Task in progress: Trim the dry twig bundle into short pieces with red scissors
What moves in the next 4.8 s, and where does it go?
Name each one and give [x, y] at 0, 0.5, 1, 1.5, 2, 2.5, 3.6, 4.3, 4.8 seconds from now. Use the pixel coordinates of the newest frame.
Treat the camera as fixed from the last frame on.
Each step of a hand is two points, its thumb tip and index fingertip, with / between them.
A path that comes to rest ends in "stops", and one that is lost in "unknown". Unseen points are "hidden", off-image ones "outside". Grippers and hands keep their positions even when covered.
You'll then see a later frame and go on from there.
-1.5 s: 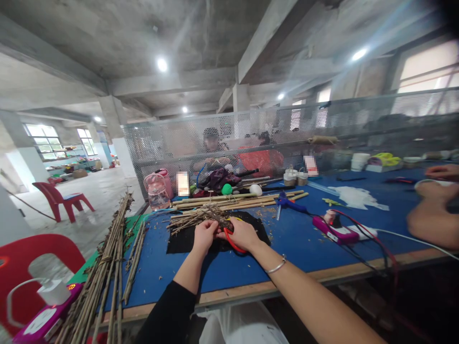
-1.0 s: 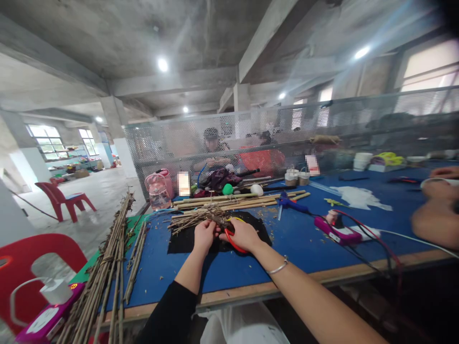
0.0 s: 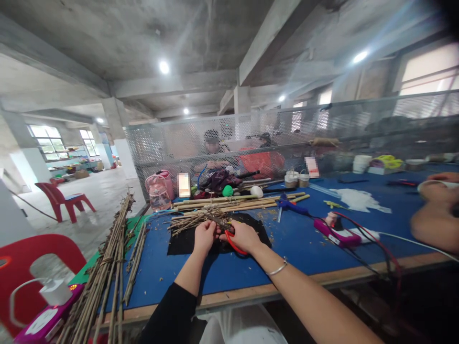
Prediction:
left hand: [218, 221]/[218, 226] [219, 223]/[220, 230] [215, 220]/[217, 224] [216, 223]/[219, 227] [215, 222]/[217, 227] [217, 224]/[219, 229] [216, 221]/[219, 223] [215, 224]/[216, 228] [185, 221]/[188, 216]

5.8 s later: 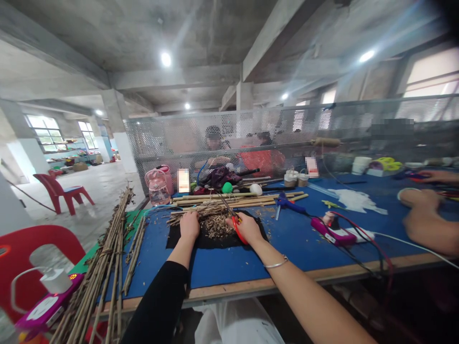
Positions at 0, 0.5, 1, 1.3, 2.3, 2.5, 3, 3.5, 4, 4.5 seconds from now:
red and yellow handled scissors: [235, 222] [240, 216] [240, 217] [237, 220] [245, 214] [246, 214] [243, 216] [252, 214] stops
left hand: [197, 217]/[198, 218] [208, 216]/[206, 218] [210, 217]/[211, 214] [207, 211]/[209, 206] [209, 213]/[212, 213] [209, 212]/[213, 211] [209, 212]/[210, 211] [199, 207]/[200, 206] [203, 216]/[208, 215] [202, 216]/[206, 211]
right hand: [228, 221]/[235, 222] [235, 212]/[240, 214] [235, 214]/[237, 215] [231, 217]/[234, 223] [236, 211]/[238, 217] [237, 210]/[239, 218] [234, 211]/[236, 217] [243, 207]/[246, 215] stops

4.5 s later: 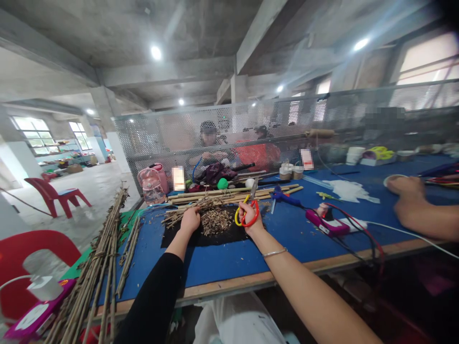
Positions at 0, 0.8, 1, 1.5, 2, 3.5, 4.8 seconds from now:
red and yellow handled scissors: [249, 208] [231, 219] [233, 215] [237, 214] [229, 218] [233, 215] [226, 223]
left hand: [197, 214]/[201, 208] [207, 206]/[206, 205] [209, 207]/[209, 207] [207, 214]/[204, 208] [207, 206]/[212, 208] unknown
right hand: [239, 202]/[242, 209] [222, 215]/[226, 224] [226, 208]/[226, 219] [228, 209]/[231, 217] [221, 211]/[223, 221] [227, 211]/[232, 216] [219, 223]/[224, 221]

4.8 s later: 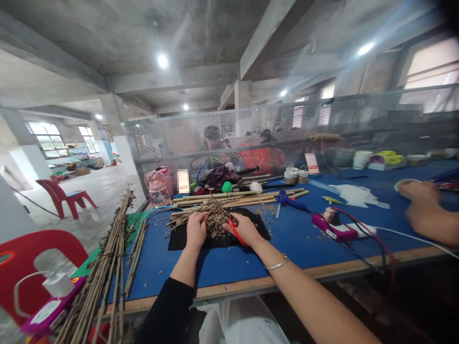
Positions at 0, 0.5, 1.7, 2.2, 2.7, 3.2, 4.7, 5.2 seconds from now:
left hand: [207, 216]/[210, 214] [201, 215]/[205, 212] [222, 221]/[224, 228] [222, 221]/[225, 223] [222, 222]/[223, 224] [222, 222]/[223, 221] [221, 222]/[223, 228] [223, 226]/[226, 224]

